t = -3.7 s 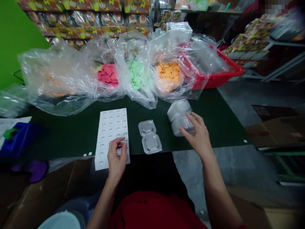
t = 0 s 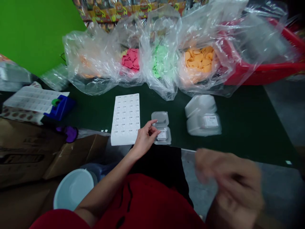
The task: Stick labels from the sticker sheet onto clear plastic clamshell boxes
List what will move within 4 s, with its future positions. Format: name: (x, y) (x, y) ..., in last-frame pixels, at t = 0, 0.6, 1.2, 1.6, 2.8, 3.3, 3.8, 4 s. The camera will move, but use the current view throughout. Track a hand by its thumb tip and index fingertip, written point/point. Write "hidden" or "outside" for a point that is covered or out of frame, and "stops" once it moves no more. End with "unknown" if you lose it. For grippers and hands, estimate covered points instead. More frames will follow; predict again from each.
white sticker sheet: (126, 118) (126, 118) (126, 118) (126, 118) (126, 118) (126, 118) (125, 128) (126, 123)
clear plastic clamshell box: (161, 127) (160, 126) (161, 125) (173, 122) hidden hidden (202, 116) (202, 116)
small white label: (162, 135) (160, 133) (166, 131) (179, 133) hidden hidden (208, 121) (208, 121)
left hand: (159, 131)/(158, 121) (158, 132)/(157, 126) (145, 134)/(147, 130) (156, 135)/(161, 128) unknown

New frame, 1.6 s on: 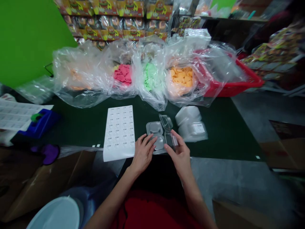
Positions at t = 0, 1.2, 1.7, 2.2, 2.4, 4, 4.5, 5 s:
white sticker sheet: (120, 132) (120, 132) (120, 132) (121, 141) (121, 136) hidden (119, 133) (119, 133)
clear plastic clamshell box: (169, 132) hidden hidden (193, 124) stops
small white label: (175, 141) hidden hidden (198, 128) stops

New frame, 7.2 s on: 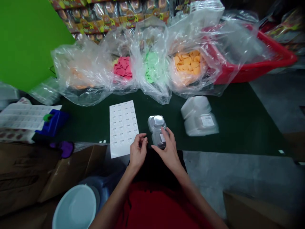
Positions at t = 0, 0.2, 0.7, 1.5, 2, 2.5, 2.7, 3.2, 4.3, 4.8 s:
white sticker sheet: (124, 128) (124, 128) (124, 128) (124, 128) (124, 128) (124, 128) (124, 128) (124, 128) (130, 135) (128, 132)
clear plastic clamshell box: (158, 130) (158, 130) (158, 131) (159, 131) (218, 113) (198, 114) (197, 115) (196, 114) (201, 116) (201, 116)
clear plastic clamshell box: hidden hidden hidden hidden (134, 112) (144, 135) (146, 135) (146, 133) (154, 133) (154, 133)
small white label: (163, 137) (167, 135) (166, 136) (170, 137) (208, 121) hidden hidden hidden (209, 121) (209, 121)
left hand: (146, 139)/(146, 135) (148, 139)/(149, 135) (155, 135)/(157, 138) (155, 137)/(154, 143) (130, 127)/(130, 129) (138, 136)/(140, 142) (137, 137)/(136, 134) (140, 135)/(141, 130) (125, 152)/(130, 145) (121, 147)/(123, 150)
right hand: (154, 145)/(160, 128) (155, 143)/(163, 126) (157, 143)/(162, 128) (164, 146)/(165, 128) (204, 129)/(218, 106) (190, 118)/(209, 103) (189, 119)/(207, 104) (191, 122)/(208, 107) (129, 157)/(130, 154) (127, 154)/(128, 159)

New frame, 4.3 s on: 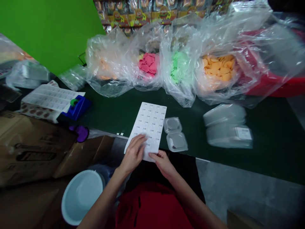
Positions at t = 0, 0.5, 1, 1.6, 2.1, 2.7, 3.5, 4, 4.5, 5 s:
white sticker sheet: (148, 130) (146, 127) (144, 125) (144, 125) (144, 125) (144, 125) (144, 125) (144, 125) (145, 126) (144, 127)
clear plastic clamshell box: (175, 134) (175, 134) (175, 134) (175, 131) (179, 133) (177, 132) (178, 130) (230, 122) stops
clear plastic clamshell box: hidden hidden hidden hidden hidden hidden (168, 124) (175, 132) stops
small white label: hidden (144, 144) (157, 146) (157, 131) (179, 140) (178, 141) (185, 137) (212, 135) (244, 131) (244, 131)
left hand: (143, 146)/(149, 140) (140, 141)/(141, 144) (151, 154)/(155, 151) (153, 130)/(152, 132) (177, 137)/(168, 121) (175, 138)/(171, 126) (170, 142)/(172, 132) (172, 140)/(176, 133) (131, 137)/(135, 132) (135, 147)/(138, 145)
right hand: (148, 152)/(147, 150) (145, 149)/(145, 154) (159, 146)/(159, 152) (175, 145)/(173, 133) (197, 145)/(196, 139) (181, 144)/(178, 138) (176, 141)/(185, 127) (229, 132)/(242, 118) (157, 163)/(154, 158) (139, 149)/(140, 144)

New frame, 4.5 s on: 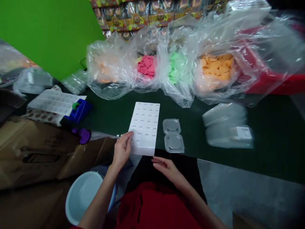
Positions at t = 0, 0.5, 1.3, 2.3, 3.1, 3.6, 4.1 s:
small white label: hidden hidden (139, 143) (176, 138) (176, 140) stops
left hand: (131, 138)/(135, 134) (135, 148)/(138, 146) (134, 147)/(136, 145) (175, 138)/(177, 140) (174, 137)/(170, 126) (174, 138)/(166, 124) (171, 137)/(166, 128)
right hand: (155, 164)/(153, 160) (139, 150)/(140, 145) (145, 164)/(143, 168) (192, 144)/(190, 140) (188, 141)/(188, 137) (191, 141)/(188, 138) (177, 143)/(177, 135)

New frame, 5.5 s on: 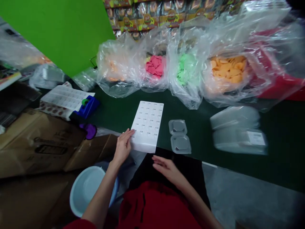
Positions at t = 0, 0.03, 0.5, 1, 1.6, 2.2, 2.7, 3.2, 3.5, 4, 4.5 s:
clear plastic clamshell box: (180, 136) (180, 136) (180, 136) (180, 136) (180, 136) (179, 135) (181, 135) (178, 133) (178, 134) (203, 127) (237, 126)
small white label: hidden hidden hidden (130, 138) (156, 148) (175, 137) (182, 143) (180, 142) (179, 141) (211, 140) hidden
left hand: (130, 138)/(136, 133) (131, 138)/(136, 134) (129, 145)/(133, 142) (126, 135)/(128, 137) (151, 151)/(150, 142) (171, 134)/(170, 135) (180, 138)/(171, 124) (179, 139)/(174, 127) (167, 137)/(167, 131) (173, 141)/(177, 134) (154, 131)/(155, 124)
right hand: (153, 168)/(152, 162) (149, 166)/(148, 160) (134, 146)/(133, 143) (136, 146)/(134, 147) (155, 147)/(159, 150) (179, 149)/(187, 134) (194, 146)/(192, 138) (186, 146)/(182, 142) (171, 146)/(184, 131) (199, 142)/(212, 127) (233, 137)/(243, 123)

